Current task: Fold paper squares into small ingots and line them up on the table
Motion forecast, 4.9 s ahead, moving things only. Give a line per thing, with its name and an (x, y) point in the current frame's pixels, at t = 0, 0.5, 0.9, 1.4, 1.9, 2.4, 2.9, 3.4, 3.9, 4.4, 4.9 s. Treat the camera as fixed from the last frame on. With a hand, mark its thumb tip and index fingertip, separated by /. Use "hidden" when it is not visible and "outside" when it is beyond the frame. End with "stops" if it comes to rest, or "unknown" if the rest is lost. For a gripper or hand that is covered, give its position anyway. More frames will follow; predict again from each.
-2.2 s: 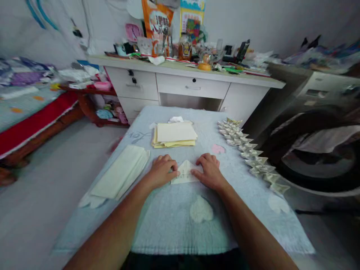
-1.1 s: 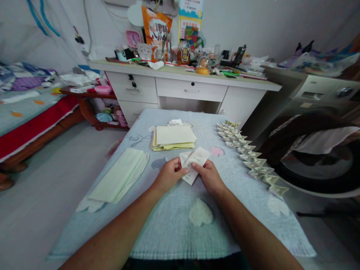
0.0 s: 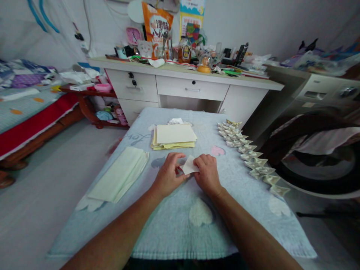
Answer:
left hand: (188, 175)/(185, 157) (179, 178)/(182, 177) (181, 180)/(183, 180) (180, 177)/(181, 180) (178, 176)/(177, 178) (178, 176)/(175, 178) (175, 177)/(175, 178) (184, 178)/(182, 174) (183, 172)/(181, 175) (182, 171)/(180, 172) (182, 171)/(180, 171)
right hand: (198, 169)/(194, 166) (198, 179)/(192, 173) (201, 178)/(194, 174) (204, 173)/(201, 175) (203, 171)/(202, 173) (192, 175)/(188, 177) (193, 174)/(191, 175) (192, 172)/(193, 175) (199, 168)/(200, 171) (200, 167)/(203, 170) (200, 167)/(203, 170)

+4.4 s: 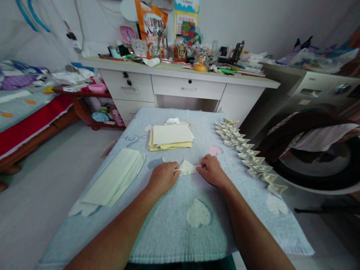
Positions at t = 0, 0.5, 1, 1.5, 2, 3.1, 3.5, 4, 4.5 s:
left hand: (179, 172)/(178, 172) (179, 172)/(177, 172) (178, 172)/(187, 173) (182, 174)/(187, 171) (181, 173)/(187, 171) (171, 174)/(176, 160) (176, 173)/(175, 160) (174, 174)/(176, 161) (173, 174)/(176, 161)
right hand: (198, 167)/(201, 170) (198, 167)/(201, 170) (198, 167)/(201, 170) (199, 166)/(201, 169) (201, 165)/(202, 165) (183, 171)/(188, 170) (181, 172)/(187, 170) (184, 172)/(192, 167) (201, 169)/(205, 161)

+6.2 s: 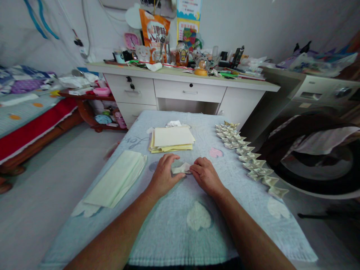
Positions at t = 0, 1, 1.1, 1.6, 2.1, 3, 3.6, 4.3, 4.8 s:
folded cream paper square: (183, 169) (187, 168) (187, 168) (187, 167) (186, 171) (186, 178) (188, 182) (187, 174) (187, 176)
left hand: (182, 173)/(180, 159) (187, 178)/(187, 163) (188, 179)/(188, 162) (183, 173)/(182, 158) (182, 176)/(188, 161) (184, 166)/(187, 166) (185, 168)/(188, 168) (183, 166)/(185, 168) (182, 166)/(185, 168)
right hand: (191, 170)/(190, 172) (189, 172)/(191, 169) (189, 171)/(188, 167) (189, 174)/(187, 171) (190, 174)/(187, 165) (185, 177)/(183, 171) (185, 176)/(186, 174) (193, 176)/(188, 173) (192, 177)/(186, 173)

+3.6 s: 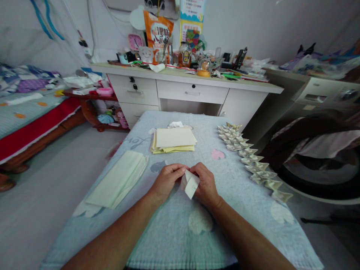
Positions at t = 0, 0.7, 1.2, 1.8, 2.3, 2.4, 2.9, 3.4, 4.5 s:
folded cream paper square: (190, 184) (189, 176) (189, 178) (190, 184) (186, 180) (186, 180) (187, 175) (190, 179) (185, 168)
left hand: (187, 170)/(190, 169) (185, 168)/(187, 169) (184, 168)/(187, 170) (188, 171)/(187, 174) (183, 167)/(183, 170) (183, 168)/(183, 171) (184, 166)/(185, 163) (190, 178)/(190, 177) (186, 171)/(184, 169)
right hand: (187, 178)/(188, 175) (195, 177)/(190, 174) (194, 179)/(188, 175) (189, 178)/(189, 177) (196, 171)/(189, 175) (190, 174)/(189, 177) (190, 170)/(193, 175) (192, 170)/(191, 169) (190, 175)/(187, 167)

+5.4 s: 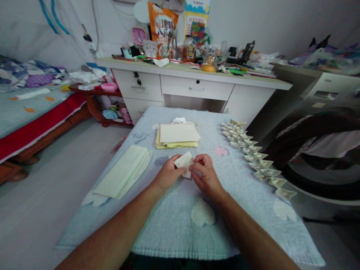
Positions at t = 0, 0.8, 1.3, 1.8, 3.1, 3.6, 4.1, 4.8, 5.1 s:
folded cream paper square: (185, 164) (185, 161) (184, 160) (185, 161) (189, 162) (190, 160) (190, 172) (190, 178) (190, 173)
left hand: (189, 169)/(188, 160) (188, 170)/(189, 158) (188, 170)/(189, 160) (187, 170)/(189, 159) (193, 169)/(190, 159) (193, 171)/(189, 158) (190, 171)/(188, 169) (186, 171)/(194, 171) (187, 168)/(191, 162)
right hand: (194, 173)/(188, 170) (194, 173)/(188, 173) (193, 172)/(186, 168) (193, 172)/(185, 171) (189, 171)/(192, 158) (191, 169)/(192, 162) (200, 169)/(196, 165) stops

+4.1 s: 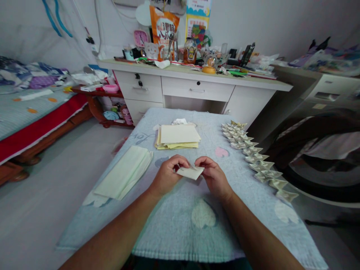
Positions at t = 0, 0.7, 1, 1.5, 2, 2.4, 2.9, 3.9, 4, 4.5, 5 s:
folded cream paper square: (191, 173) (191, 179) (191, 174) (189, 177) (189, 177) (187, 177) (188, 176) (191, 177) (191, 178) (192, 179) (194, 180)
left hand: (191, 171)/(189, 170) (187, 172)/(194, 172) (188, 169)/(191, 163) (189, 169)/(190, 165) (189, 168)/(189, 164) (186, 169)/(188, 164) (187, 171)/(189, 159) (193, 170)/(190, 169) (192, 169)/(190, 169) (193, 171)/(187, 174) (194, 173)/(190, 175)
right hand: (201, 170)/(197, 166) (192, 173)/(194, 168) (196, 172)/(196, 169) (194, 174)/(193, 172) (193, 170)/(193, 172) (192, 171)/(192, 173) (191, 173)/(192, 174) (193, 170)/(197, 172) stops

